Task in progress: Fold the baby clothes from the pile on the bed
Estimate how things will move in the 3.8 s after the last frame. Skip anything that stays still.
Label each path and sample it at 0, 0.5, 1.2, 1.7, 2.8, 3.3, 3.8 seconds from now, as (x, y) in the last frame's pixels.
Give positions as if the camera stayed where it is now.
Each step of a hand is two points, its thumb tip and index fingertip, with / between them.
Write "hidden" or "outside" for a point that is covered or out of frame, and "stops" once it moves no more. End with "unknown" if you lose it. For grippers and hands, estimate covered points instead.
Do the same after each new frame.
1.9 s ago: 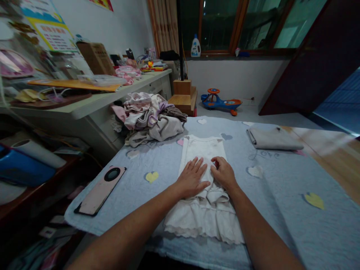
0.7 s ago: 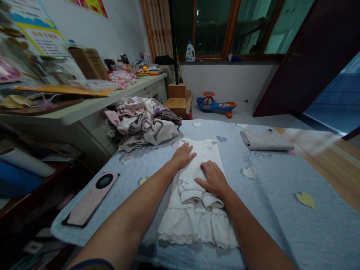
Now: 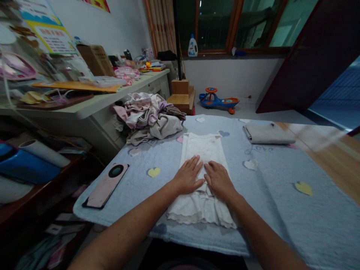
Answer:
white ruffled baby top with cartoon print: (202, 177) (202, 176) (204, 177) (205, 177) (204, 177) (204, 174) (203, 163)
left hand: (203, 181)/(203, 163) (204, 200)/(208, 179) (168, 191)/(184, 177) (180, 204)/(188, 183) (189, 191)/(196, 180) (191, 190)/(196, 177) (188, 174)/(191, 171)
right hand: (206, 175)/(204, 165) (208, 185)/(203, 173) (239, 190)/(227, 180) (237, 196)/(226, 181) (220, 190)/(210, 180) (219, 187)/(211, 179) (223, 174)/(216, 170)

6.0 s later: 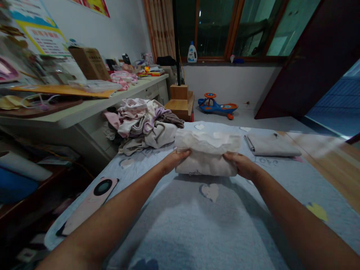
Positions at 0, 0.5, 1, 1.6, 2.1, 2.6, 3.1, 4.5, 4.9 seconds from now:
white ruffled baby top with cartoon print: (206, 154) (208, 152) (202, 184) (203, 209) (205, 194) (205, 164) (204, 168) stops
left hand: (191, 152)/(194, 149) (192, 167)/(198, 158) (189, 203)/(194, 193) (186, 233)/(197, 206) (193, 211)/(196, 211) (192, 157)/(195, 161) (191, 167)/(192, 163) (210, 177)/(209, 165) (214, 182)/(211, 164)
right hand: (222, 156)/(215, 155) (225, 154)/(217, 155) (226, 189)/(215, 182) (230, 214)/(213, 205) (233, 189)/(220, 190) (226, 156)/(215, 160) (218, 170)/(216, 165) (218, 161)/(218, 162) (218, 156)/(218, 156)

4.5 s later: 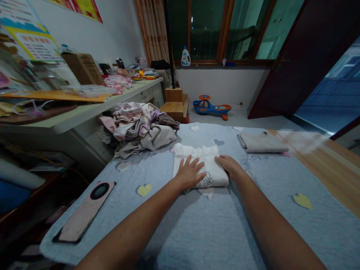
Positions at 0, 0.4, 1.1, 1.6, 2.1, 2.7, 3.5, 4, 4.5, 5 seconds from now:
left hand: (205, 175)/(204, 164) (209, 179)/(206, 163) (199, 174)/(202, 163) (195, 169)/(193, 158) (195, 169)/(193, 157) unknown
right hand: (213, 160)/(212, 161) (212, 155)/(212, 155) (203, 162)/(204, 155) stops

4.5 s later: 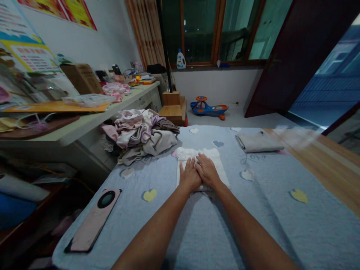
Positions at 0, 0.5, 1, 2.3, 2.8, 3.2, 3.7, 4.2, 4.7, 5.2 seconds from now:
white ruffled baby top with cartoon print: (201, 170) (200, 169) (200, 169) (207, 171) (207, 166) (201, 184) stops
left hand: (201, 173)/(200, 162) (205, 176)/(200, 163) (193, 172)/(190, 160) (186, 171)/(190, 168) (188, 167)/(197, 169) (188, 180)/(182, 171) (187, 173)/(182, 167) (185, 178)/(178, 167) (197, 188)/(196, 175) (197, 188)/(198, 176)
right hand: (198, 165)/(197, 158) (204, 166)/(207, 157) (204, 167)/(207, 157) (201, 163)/(198, 159) (217, 158)/(208, 156) (215, 171)/(213, 170) (217, 171)/(219, 166) (206, 180)/(205, 169) (204, 184)/(204, 172) (213, 179)/(207, 170)

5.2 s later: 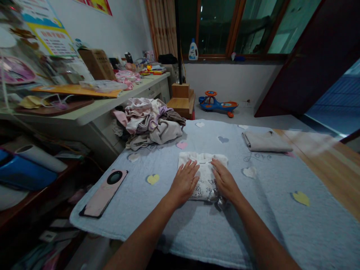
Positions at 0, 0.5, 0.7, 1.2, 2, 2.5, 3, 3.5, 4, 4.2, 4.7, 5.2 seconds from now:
white ruffled baby top with cartoon print: (203, 177) (203, 178) (204, 178) (205, 178) (286, 173) (302, 171) (302, 172) (299, 172) (294, 171) (292, 172) (296, 172) (287, 173)
left hand: (198, 178)/(199, 166) (190, 175)/(190, 164) (182, 172)/(178, 163) (191, 174)/(188, 169) (242, 160)/(235, 144) (268, 163)/(261, 150) (264, 161)/(259, 151) (259, 163)/(245, 148) (283, 170)/(278, 160) (280, 172)/(272, 162) (280, 173)/(272, 161) (252, 180)/(251, 166)
right hand: (214, 171)/(209, 163) (220, 172)/(219, 164) (223, 173)/(227, 171) (219, 173)/(220, 170) (283, 168)/(286, 152) (309, 171)/(310, 158) (310, 174)/(304, 162) (307, 175)/(303, 166) (284, 164)/(285, 155) (276, 164)/(277, 158) unknown

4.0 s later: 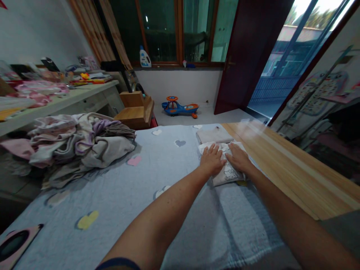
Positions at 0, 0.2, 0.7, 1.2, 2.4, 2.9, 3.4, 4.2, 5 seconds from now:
white ruffled baby top with cartoon print: (224, 162) (224, 163) (225, 163) (222, 165) (164, 169) stops
light grey baby garment: (99, 154) (99, 154) (99, 154) (99, 154) (99, 154) (99, 154) (99, 154) (102, 154) (101, 164)
left hand: (225, 160)/(222, 151) (225, 162)/(220, 154) (225, 164)/(220, 153) (202, 179)/(202, 165) (142, 191)/(141, 179) (142, 190)/(141, 178) (124, 172)/(124, 163) (100, 162)/(94, 150) (116, 171)/(113, 167)

